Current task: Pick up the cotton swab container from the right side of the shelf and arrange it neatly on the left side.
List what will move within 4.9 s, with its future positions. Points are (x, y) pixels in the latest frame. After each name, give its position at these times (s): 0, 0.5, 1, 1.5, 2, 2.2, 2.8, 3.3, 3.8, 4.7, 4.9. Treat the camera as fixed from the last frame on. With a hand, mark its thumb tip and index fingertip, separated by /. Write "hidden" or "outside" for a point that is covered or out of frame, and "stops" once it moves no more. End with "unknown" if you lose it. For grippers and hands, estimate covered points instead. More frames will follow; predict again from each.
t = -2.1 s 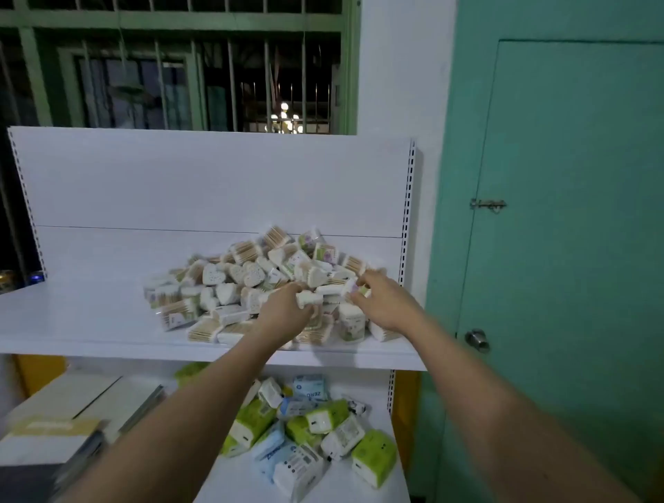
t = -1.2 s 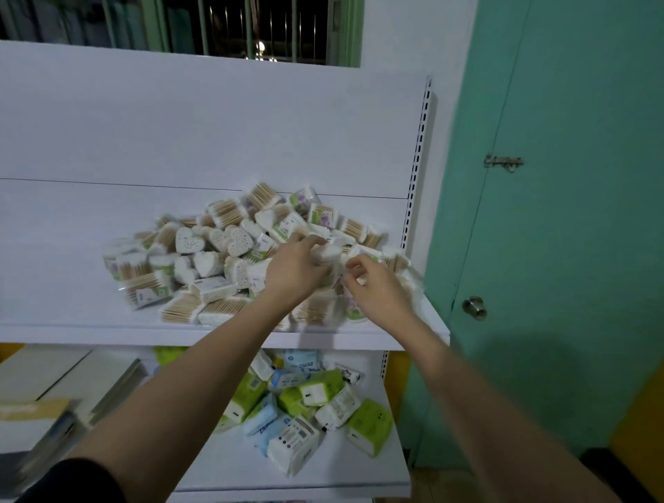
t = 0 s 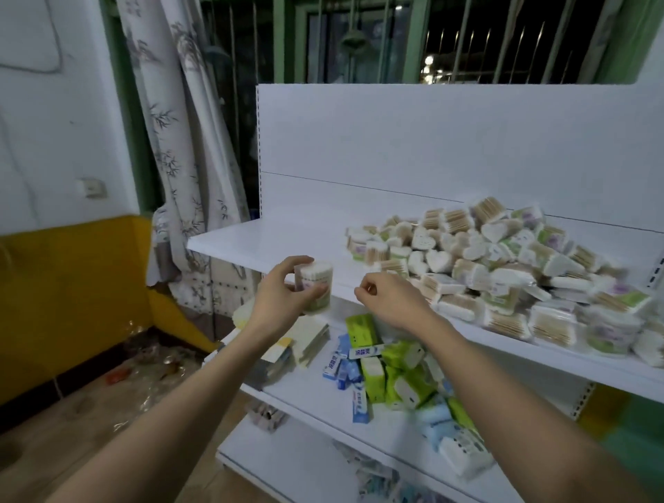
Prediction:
heart-shaped cotton swab container: (314, 285) (240, 254) (241, 221) (253, 214) (266, 213) stops
heart-shaped cotton swab container: hidden hidden hidden hidden hidden hidden hidden hidden (450, 262) (522, 276) (538, 273)
left hand: (325, 286)/(314, 262) (239, 248)/(235, 230) (240, 220)/(238, 203) (247, 213)/(248, 198) (259, 212)/(256, 200) (261, 212)/(259, 200) (263, 198)/(267, 200) (315, 208)/(316, 216) (424, 240)/(421, 247) (530, 282)/(533, 261) (544, 276)/(542, 253)
right hand: (356, 287)/(363, 300) (278, 250)/(281, 260) (266, 223)/(268, 229) (264, 216)/(265, 220) (262, 223)/(270, 221) (263, 224)/(271, 222) (276, 213)/(275, 219) (321, 220)/(324, 234) (453, 269)/(453, 288) (545, 293)/(544, 292) (539, 286)/(541, 277)

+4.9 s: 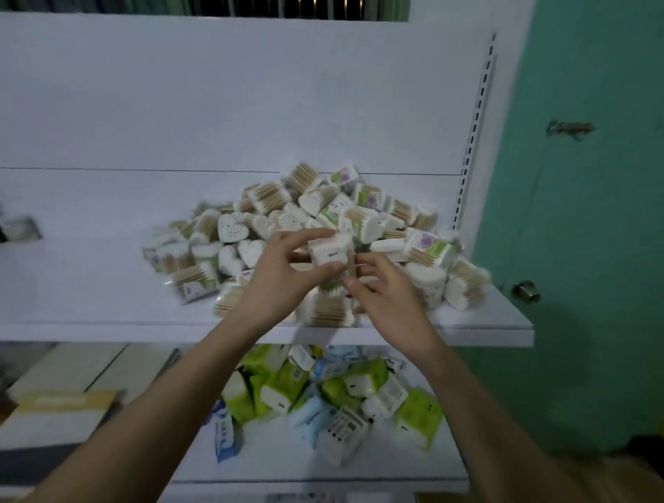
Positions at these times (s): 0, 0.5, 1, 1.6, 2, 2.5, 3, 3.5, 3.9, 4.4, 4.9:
heart-shaped cotton swab container: (333, 259) (141, 308) outside outside outside (41, 231) (37, 226) (42, 226) stops
left hand: (343, 260)/(338, 230) (149, 309)/(135, 269) outside outside outside (16, 242)/(19, 221) (24, 248)/(19, 214) (23, 247)/(23, 216) (18, 247)/(18, 215) (5, 228)/(9, 209) (43, 194)/(56, 204)
right hand: (344, 271)/(345, 259) (189, 312)/(188, 307) outside (1, 253)/(13, 263) (28, 246)/(40, 249) (51, 247)/(61, 247) (53, 248)/(62, 246) (51, 247)/(62, 246) (54, 249)/(62, 249) (44, 237)/(46, 241) (67, 212)/(59, 226)

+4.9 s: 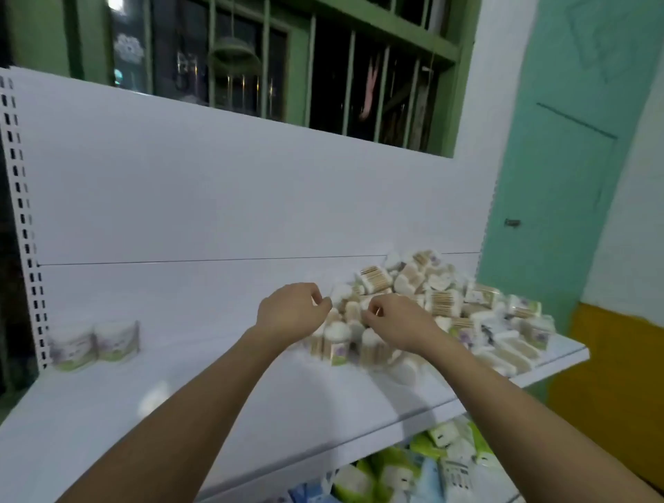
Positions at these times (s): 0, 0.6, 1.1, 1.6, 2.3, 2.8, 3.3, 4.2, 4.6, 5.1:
heart-shaped cotton swab container: hidden hidden (504, 294) (472, 291) (476, 302) (404, 362) (273, 427) (170, 346) (170, 329) (158, 329)
left hand: (329, 295)/(323, 303) (567, 344)/(555, 347) (528, 299)/(518, 289) (507, 295)/(482, 277) (552, 279)/(516, 294) (515, 378)/(469, 359) (339, 432)/(313, 405) (176, 336)/(172, 327) (164, 353)/(171, 327) (181, 339)/(172, 315)
right hand: (364, 311)/(376, 325) (623, 357)/(646, 374) (556, 321)/(572, 331) (526, 278)/(528, 285) (545, 300)/(523, 279) (489, 367)/(487, 368) (347, 400)/(340, 402) (198, 354)/(196, 346) stops

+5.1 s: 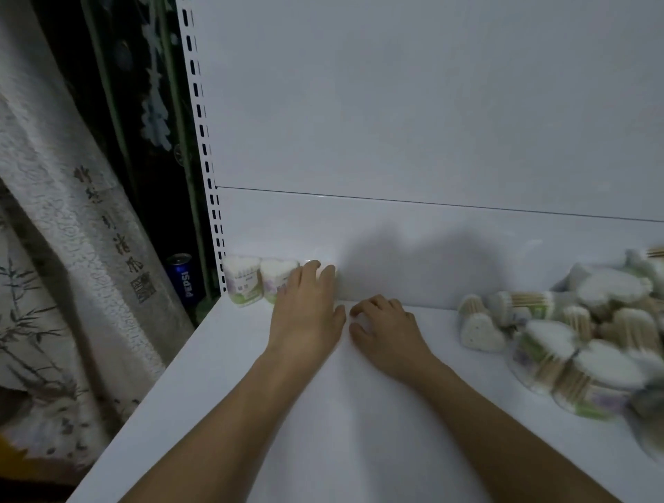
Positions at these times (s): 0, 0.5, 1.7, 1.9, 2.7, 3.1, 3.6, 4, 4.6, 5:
heart-shaped cotton swab container: hidden outside outside outside (394, 332) (381, 302) (368, 290) (361, 285) (354, 282) (354, 282)
left hand: (339, 301)/(332, 267) (419, 349)/(424, 342) outside outside (407, 335)/(402, 307) (376, 310)/(371, 289) (377, 333)/(376, 279) (363, 327)/(364, 271) (407, 319)/(412, 297) outside
right hand: (353, 321)/(352, 311) (447, 371)/(445, 383) outside outside (419, 328)/(409, 303) (399, 345)/(383, 335) (396, 345)/(382, 330) (396, 343)/(383, 329) (435, 349)/(420, 347) outside

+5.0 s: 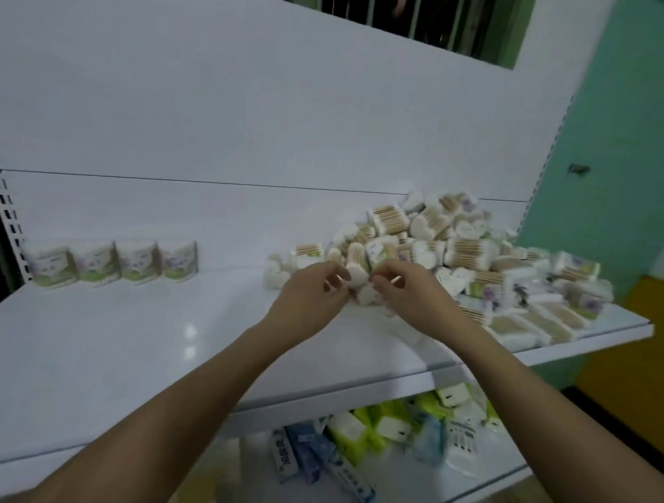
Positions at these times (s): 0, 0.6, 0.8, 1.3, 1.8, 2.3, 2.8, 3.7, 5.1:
heart-shaped cotton swab container: (407, 328) (421, 308) (413, 308) (275, 301) (204, 277) (225, 254) (213, 248) stops
heart-shaped cotton swab container: (312, 279) (312, 279) (312, 279) (312, 279) (312, 279) (312, 279) (312, 279) (311, 278) (233, 218)
left hand: (345, 287)/(351, 281) (437, 319)/(428, 298) (437, 314)/(432, 290) (297, 297)/(281, 274) (206, 272)/(196, 256) (209, 293)/(219, 262) (209, 279)/(210, 235) (311, 278)/(320, 257) (224, 220)/(208, 199)
right hand: (375, 276)/(371, 286) (463, 307)/(453, 297) (437, 316)/(427, 291) (300, 304)/(289, 299) (220, 305)/(220, 298) (228, 305)/(222, 295) (226, 303)/(222, 292) (349, 243)/(346, 248) (240, 223)/(245, 206)

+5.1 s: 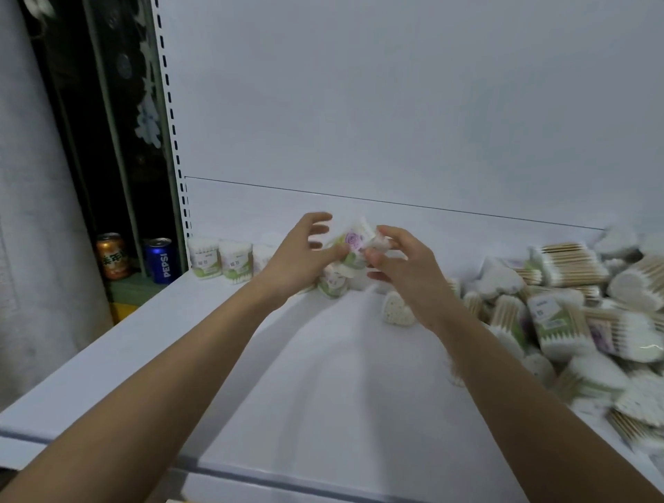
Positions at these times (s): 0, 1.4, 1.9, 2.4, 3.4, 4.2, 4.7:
heart-shaped cotton swab container: (359, 245) (370, 272) (370, 279) (370, 279) (370, 279) hidden hidden
heart-shaped cotton swab container: (398, 308) (379, 346) (380, 339) (382, 310) (370, 258) (398, 283) (401, 279)
cotton swab container with green label: (426, 288) (426, 288) (426, 288) (420, 293) (410, 300) (377, 335) (377, 335)
left hand: (349, 244)/(335, 217) (360, 294)/(363, 270) (394, 338)/(406, 298) (378, 290)/(388, 298) (370, 238)/(366, 223) (418, 275)/(415, 258) (427, 274)/(419, 275)
right hand: (365, 249)/(373, 229) (359, 312)/(362, 310) (410, 297)/(404, 307) (386, 339)/(393, 283) (418, 295)/(405, 286) (360, 379)/(356, 379) (388, 366)/(387, 368)

